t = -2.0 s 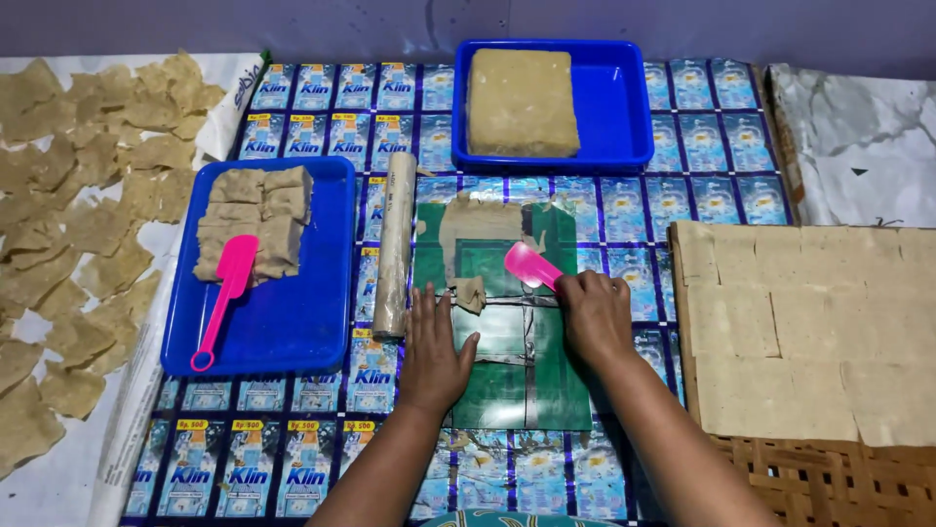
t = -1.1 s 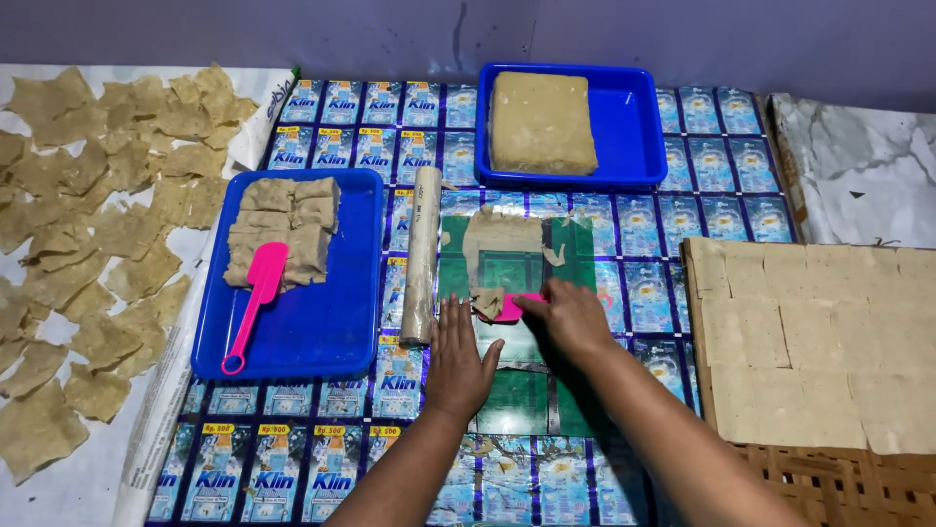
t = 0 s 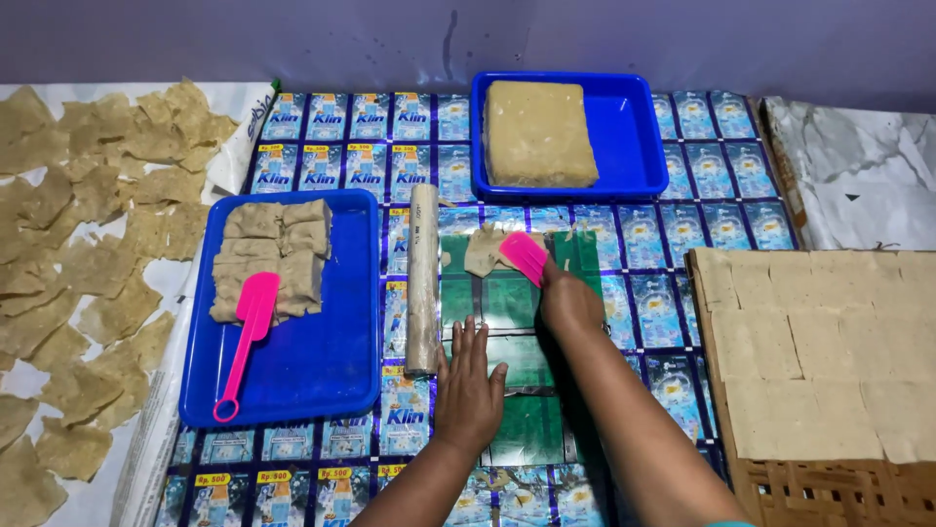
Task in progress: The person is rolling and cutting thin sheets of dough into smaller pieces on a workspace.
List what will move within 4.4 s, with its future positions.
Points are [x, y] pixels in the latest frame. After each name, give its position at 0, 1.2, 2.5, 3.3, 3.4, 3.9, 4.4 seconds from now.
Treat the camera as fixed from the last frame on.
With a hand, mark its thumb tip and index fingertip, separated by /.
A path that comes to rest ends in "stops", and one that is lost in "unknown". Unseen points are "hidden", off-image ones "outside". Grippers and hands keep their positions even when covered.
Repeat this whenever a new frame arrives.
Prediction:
pink plastic spatula: [544, 272] [624, 235] stops
pale rolling pin: [423, 280] [423, 280] [436, 284] [513, 264] [514, 262] [515, 274] [514, 291]
beige dough scrap lump: [488, 250] [519, 241] stops
left hand: [503, 366]/[482, 328] [496, 254]/[501, 231] [441, 312]/[427, 264] [468, 215]/[457, 188] [468, 208]/[457, 179] [469, 242]/[465, 207] [474, 266]/[464, 237]
right hand: [552, 285]/[542, 262] [529, 264]/[535, 239] [574, 227]/[571, 212] [561, 230]/[561, 226] [563, 230]/[558, 217] [560, 248]/[556, 221] [561, 274]/[561, 241]

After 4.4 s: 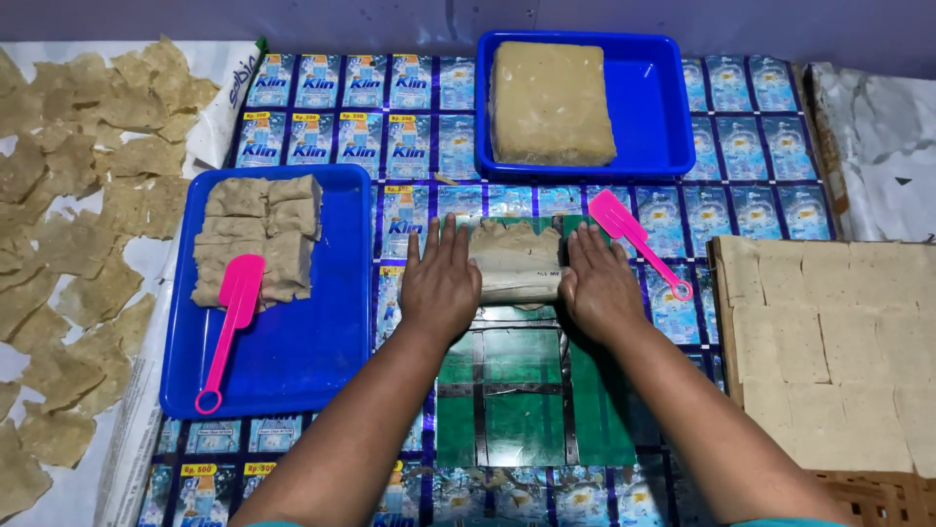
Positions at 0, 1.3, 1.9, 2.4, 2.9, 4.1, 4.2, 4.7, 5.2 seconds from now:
pink plastic spatula: [638, 242] [638, 242] [638, 242] [638, 242] [619, 225] [559, 313] [557, 309] [553, 270] [510, 295]
pale rolling pin: [518, 284] [509, 278] [508, 276] [508, 229] [513, 263] [426, 258] stops
left hand: [471, 263]/[463, 229] [461, 266]/[449, 233] [468, 260]/[455, 227] [456, 165]/[436, 136] [488, 269]/[458, 217] [442, 332]/[438, 295] stops
right hand: [568, 272]/[571, 234] [553, 275]/[559, 235] [545, 265]/[564, 227] [541, 173]/[552, 132] [610, 240]/[620, 215] [559, 333]/[567, 332] [557, 326]/[567, 324] [556, 280]/[566, 279] [514, 309]/[529, 306]

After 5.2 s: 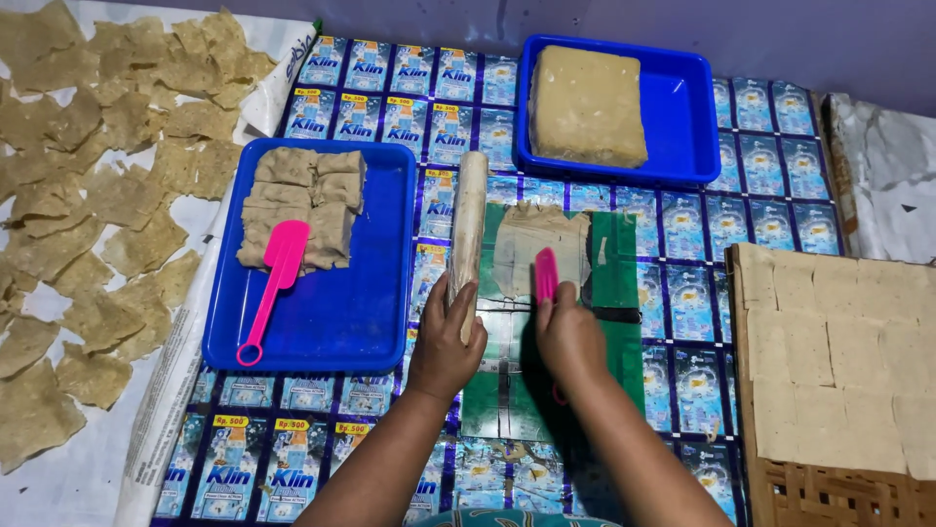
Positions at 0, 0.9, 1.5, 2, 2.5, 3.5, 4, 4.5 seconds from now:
pink plastic spatula: [547, 290] [515, 287] [579, 243] [638, 239] [622, 234] [578, 228] [639, 274] [616, 277]
right hand: [545, 306]/[558, 304] [517, 305]/[525, 302] [587, 264]/[582, 251] [627, 242]/[629, 244] [611, 239]/[614, 239] [567, 234]/[568, 234] [629, 278]/[630, 281] [605, 282]/[610, 283]

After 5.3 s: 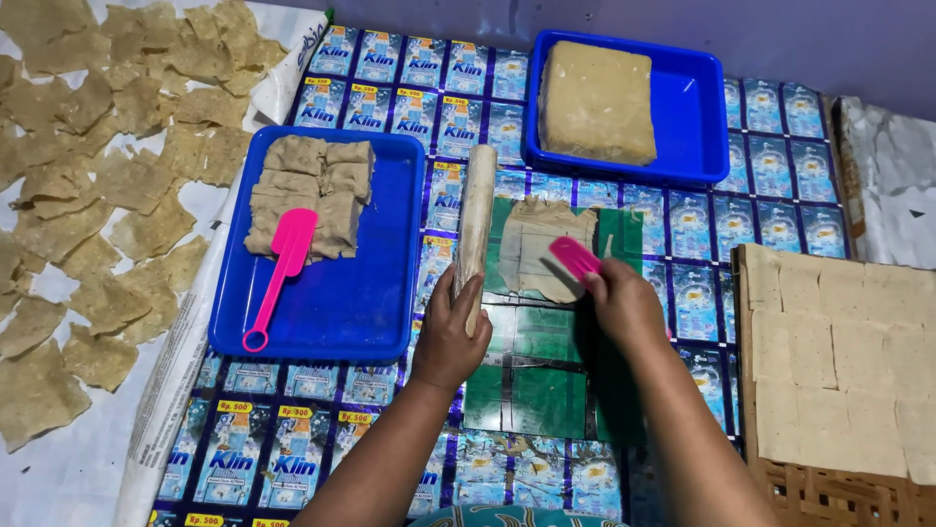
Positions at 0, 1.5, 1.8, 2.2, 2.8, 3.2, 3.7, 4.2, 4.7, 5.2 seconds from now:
pink plastic spatula: [594, 274] [627, 289] [625, 257] [605, 283] [599, 277] [592, 272] [653, 302] [635, 296] [653, 285] [640, 294]
left hand: [481, 313]/[482, 275] [482, 314]/[483, 279] [483, 315]/[485, 279] [483, 313]/[484, 278] [483, 313]/[485, 277] [484, 311]/[486, 276] [486, 312]/[498, 290] [589, 309]/[573, 259] [581, 270]/[575, 265] [534, 223]/[528, 226]
right hand: [588, 279]/[596, 280] [620, 287]/[619, 285] [635, 273]/[626, 261] [624, 308]/[609, 274] [596, 290]/[607, 292] [593, 291]/[600, 289] [653, 312]/[647, 290] [622, 288]/[638, 297] [665, 293]/[638, 289] [611, 292]/[611, 274]

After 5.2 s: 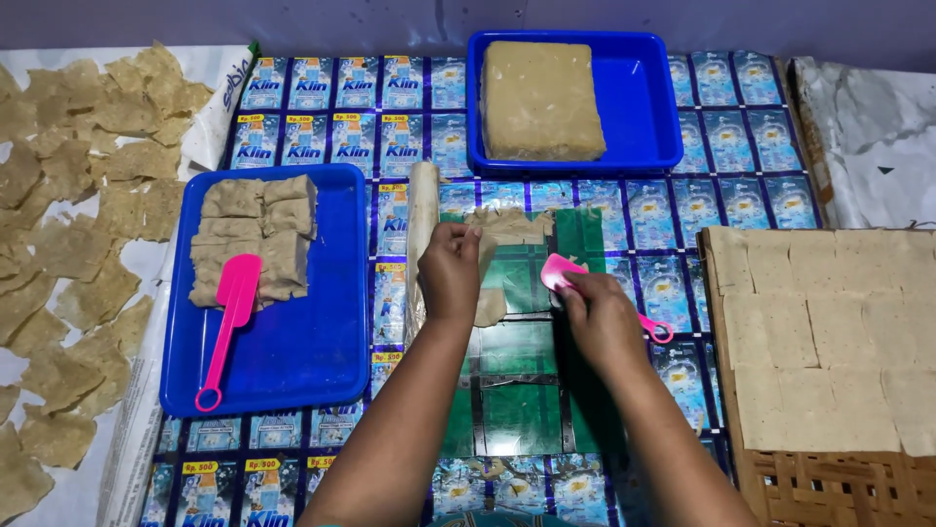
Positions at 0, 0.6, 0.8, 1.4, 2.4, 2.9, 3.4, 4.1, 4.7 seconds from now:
thin rectangular dough piece: [484, 256] [518, 281] [554, 303] [866, 416] outside outside outside hidden hidden
left hand: [475, 235]/[470, 238] [482, 258]/[476, 258] [520, 287]/[515, 294] [659, 365]/[645, 367] [671, 369]/[662, 367] [672, 369]/[664, 368] [664, 365]/[665, 372] [569, 380]/[571, 349] [470, 338]/[456, 304]
right hand: [564, 294]/[564, 275] [560, 277]/[552, 277] [592, 295]/[585, 290] [905, 426]/[892, 416] outside outside [904, 395]/[890, 390] [603, 328]/[609, 304] [601, 321]/[587, 299]

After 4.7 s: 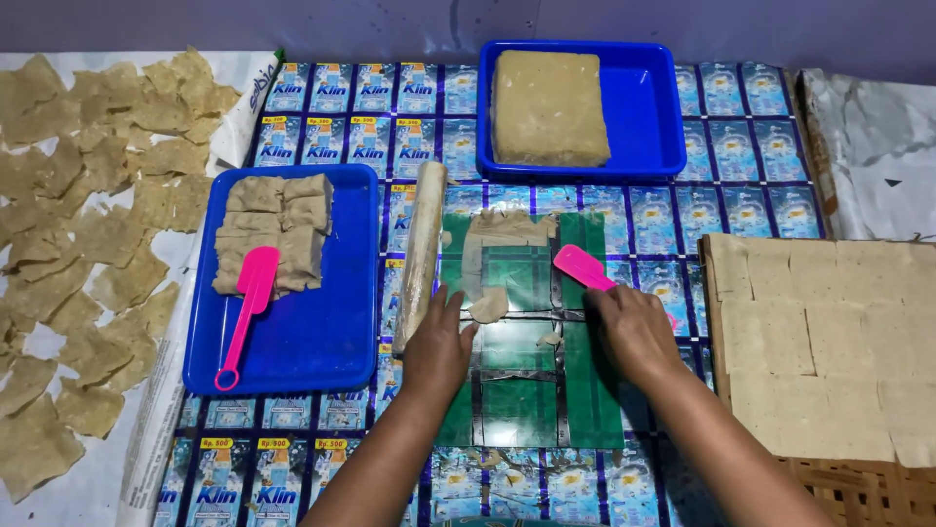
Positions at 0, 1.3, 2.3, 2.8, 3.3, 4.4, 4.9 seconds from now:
pink plastic spatula: [605, 284] [553, 267] [598, 212] [647, 265] [626, 175] stops
pale rolling pin: [420, 258] [420, 258] [420, 258] [420, 258] [420, 258] [513, 273] [515, 250]
beige dough scrap lump: [502, 233] [494, 235] [512, 241] [536, 250] [522, 253] [509, 240] [509, 240]
left hand: [473, 328]/[461, 295] [462, 319]/[452, 288] [470, 258]/[491, 259] [528, 276]/[543, 241] [519, 267]/[525, 232] [477, 302]/[489, 260] [476, 203]/[465, 180]
right hand: [604, 317]/[591, 294] [557, 284]/[561, 283] [617, 254]/[605, 244] [651, 304]/[661, 281] [526, 269]/[525, 241] [543, 235]/[568, 242] [561, 215]/[562, 206]

